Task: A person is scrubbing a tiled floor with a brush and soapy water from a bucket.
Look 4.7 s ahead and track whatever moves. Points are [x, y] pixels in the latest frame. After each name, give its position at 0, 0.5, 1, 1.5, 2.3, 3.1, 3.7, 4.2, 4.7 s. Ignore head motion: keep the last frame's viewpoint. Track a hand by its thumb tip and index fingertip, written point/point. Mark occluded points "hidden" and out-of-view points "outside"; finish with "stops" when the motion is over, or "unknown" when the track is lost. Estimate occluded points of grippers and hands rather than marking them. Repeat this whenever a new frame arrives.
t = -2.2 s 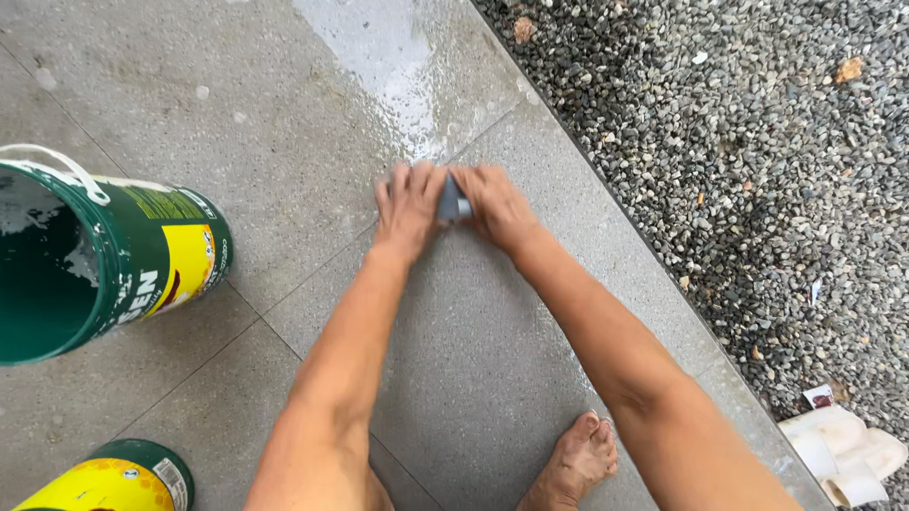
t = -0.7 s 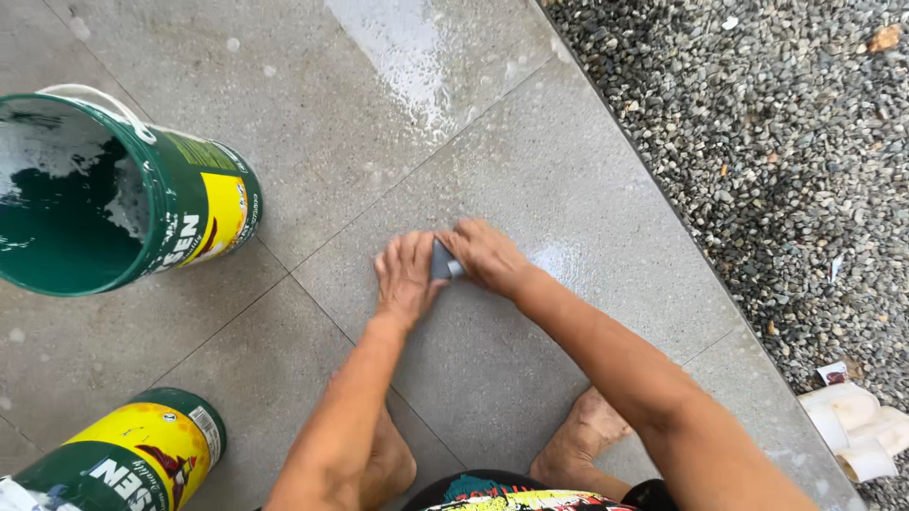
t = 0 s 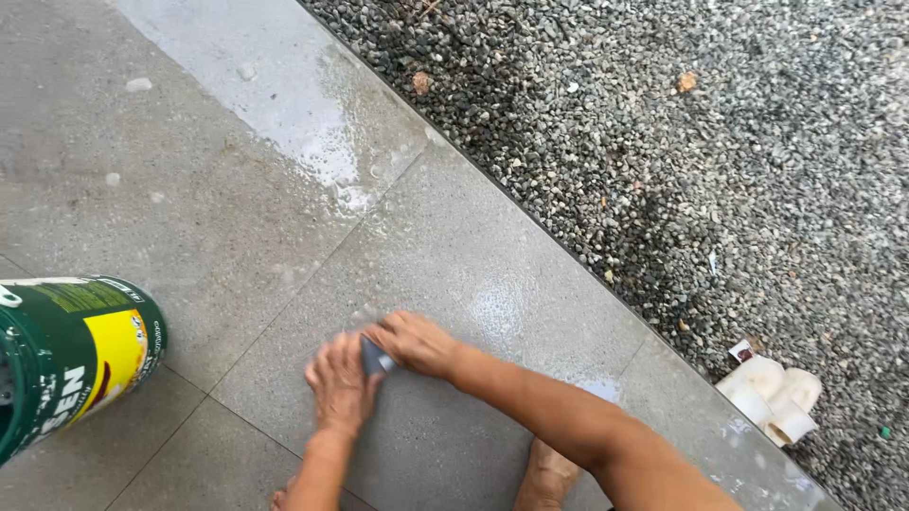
gray scrub brush: [372, 355] [379, 371] [371, 283] [403, 430] [385, 385] [366, 377] [340, 300] [417, 466] [340, 417]
left hand: [381, 381]/[357, 338] [384, 392]/[365, 355] [379, 315]/[365, 265] [411, 445]/[383, 410] [403, 408]/[367, 367] [358, 388]/[351, 352] [347, 340]/[327, 290] [431, 483]/[397, 449] [355, 439]/[320, 409]
right hand: [375, 352]/[371, 342] [376, 372]/[371, 359] [372, 297]/[365, 275] [405, 424]/[388, 407] [390, 391]/[372, 369] [379, 406]/[350, 364] [346, 329]/[327, 297] [418, 460]/[398, 453] [341, 418]/[330, 409]

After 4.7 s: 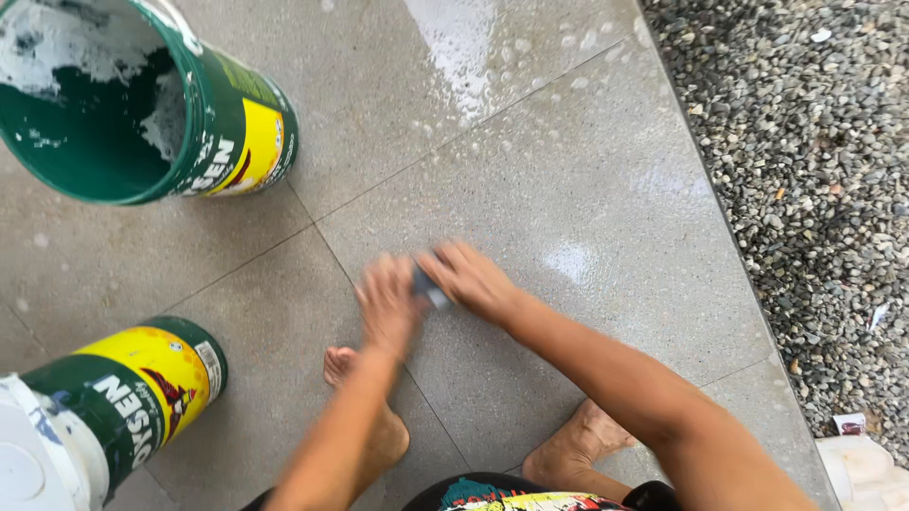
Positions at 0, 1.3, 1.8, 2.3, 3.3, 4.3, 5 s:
gray scrub brush: [426, 281] [439, 205] [519, 352] [476, 162] [493, 317] [426, 220] [410, 311]
left hand: [428, 309]/[409, 268] [435, 234]/[434, 184] [508, 376]/[508, 330] [467, 207]/[475, 145] [487, 340]/[486, 291] [425, 257]/[417, 206] [427, 343]/[401, 303]
right hand: [431, 280]/[423, 268] [451, 213]/[440, 183] [526, 352]/[512, 325] [476, 203]/[479, 145] [512, 321]/[492, 293] [438, 235]/[420, 203] [417, 316]/[391, 297]

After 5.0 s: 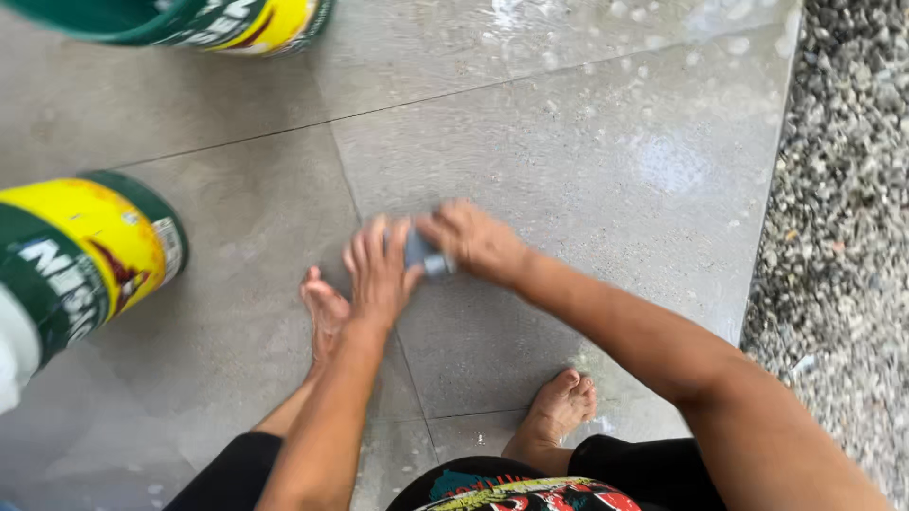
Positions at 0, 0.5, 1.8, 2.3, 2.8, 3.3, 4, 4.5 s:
gray scrub brush: [422, 250] [382, 285] [390, 303] [394, 318] [397, 405] [327, 177] [412, 290] [331, 168]
left hand: [424, 282]/[412, 235] [377, 418]/[315, 365] [395, 307]/[381, 268] [400, 330]/[392, 285] [396, 406]/[392, 368] [336, 200]/[323, 137] [415, 307]/[410, 267] [342, 194]/[327, 126]
right hand: [435, 265]/[411, 233] [416, 315]/[408, 266] [385, 308]/[369, 283] [400, 322]/[374, 304] [396, 404]/[374, 387] [323, 202]/[305, 159] [417, 309]/[400, 274] [335, 197]/[303, 137]

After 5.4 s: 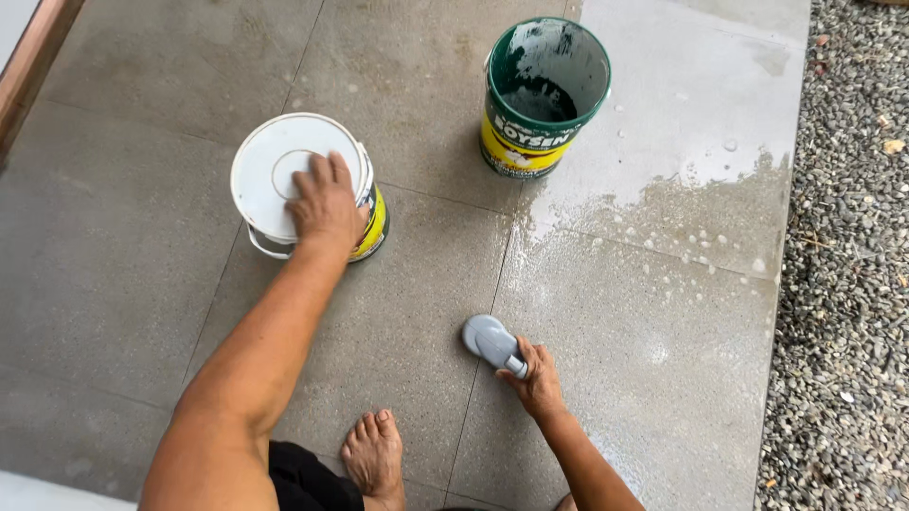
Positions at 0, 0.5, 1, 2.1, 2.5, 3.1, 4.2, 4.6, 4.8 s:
gray scrub brush: [491, 342] [492, 343] [490, 338] [493, 344] [473, 357] [478, 359] [500, 358] [511, 329] [515, 268]
open green and yellow bucket: [543, 97] [543, 97] [543, 97] [406, 184] [329, 243] stops
green and yellow bucket with white lid: [313, 189] [263, 270] [133, 402] [193, 364] stops
left hand: [371, 217]/[332, 163] [254, 333]/[268, 285] [159, 423]/[118, 411] [392, 249]/[376, 241] [353, 309]/[336, 286] [463, 382]/[481, 338] [486, 377]/[502, 333] [493, 350]/[507, 309] [497, 289]/[511, 251]
right hand: [494, 379]/[511, 344] [499, 381]/[511, 340] [496, 378]/[506, 339] [496, 380]/[509, 344] [480, 394]/[492, 355] [478, 381]/[485, 340] [512, 375]/[503, 335] [515, 349]/[516, 312] [514, 287]/[523, 252]

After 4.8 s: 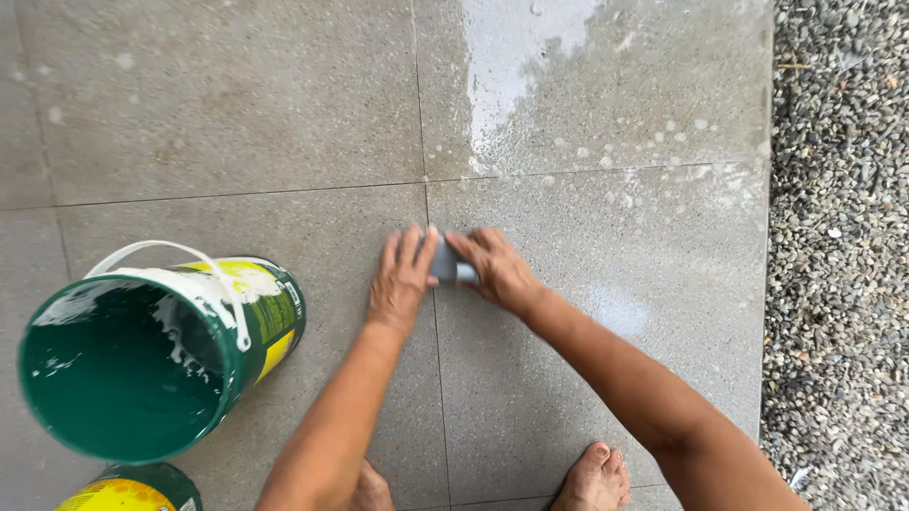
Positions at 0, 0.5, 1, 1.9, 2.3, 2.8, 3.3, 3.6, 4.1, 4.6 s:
gray scrub brush: [446, 261] [438, 237] [461, 319] [478, 243] [460, 216] [437, 267] [447, 376] [465, 393] [454, 283] [482, 405]
left hand: [433, 287]/[434, 239] [426, 270]/[434, 215] [448, 347]/[448, 301] [465, 270]/[474, 221] [451, 251]/[455, 197] [432, 296]/[428, 250] [441, 398]/[439, 352] [461, 416]/[455, 370] [448, 307]/[448, 261] [474, 427]/[475, 381]
right hand: [451, 292]/[448, 243] [446, 260]/[438, 214] [476, 336]/[462, 308] [493, 262]/[483, 225] [452, 254]/[456, 197] [450, 283]/[439, 251] [464, 379]/[449, 357] [497, 410]/[463, 375] [467, 307]/[457, 263] [500, 415]/[478, 389]

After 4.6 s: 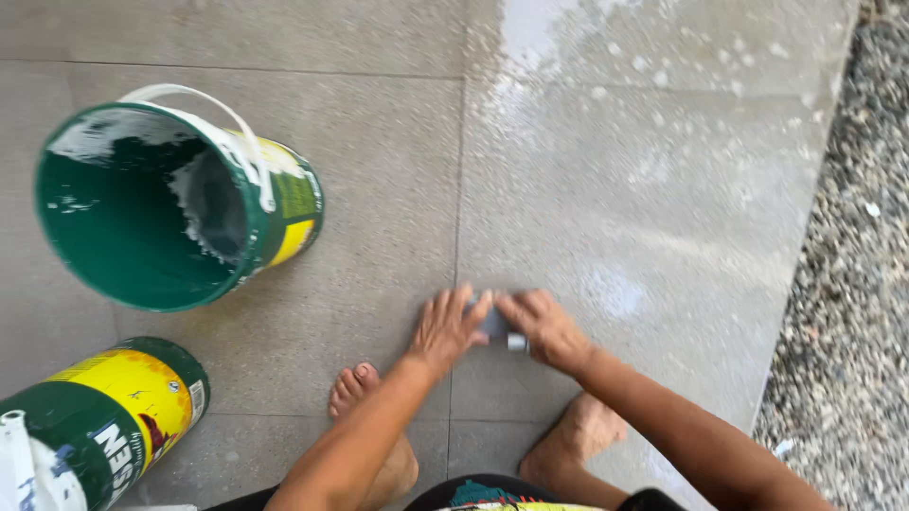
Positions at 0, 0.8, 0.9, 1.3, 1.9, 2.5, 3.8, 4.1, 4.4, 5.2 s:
gray scrub brush: [497, 322] [426, 382] [429, 343] [406, 96] [464, 359] [457, 208] [484, 358] [496, 235] [490, 224] [491, 227]
left hand: [485, 347]/[493, 300] [406, 394]/[422, 358] [407, 356]/[424, 322] [390, 131]/[402, 66] [445, 380]/[459, 345] [441, 228]/[448, 183] [469, 375]/[480, 330] [478, 259]/[491, 206] [474, 252]/[482, 195] [485, 260]/[494, 202]
right hand: [516, 331]/[496, 305] [438, 384]/[426, 360] [438, 354]/[429, 325] [411, 123]/[403, 58] [478, 371]/[459, 337] [483, 222]/[462, 180] [501, 363]/[477, 338] [507, 255]/[498, 213] [495, 255]/[492, 205] [490, 266]/[499, 213]

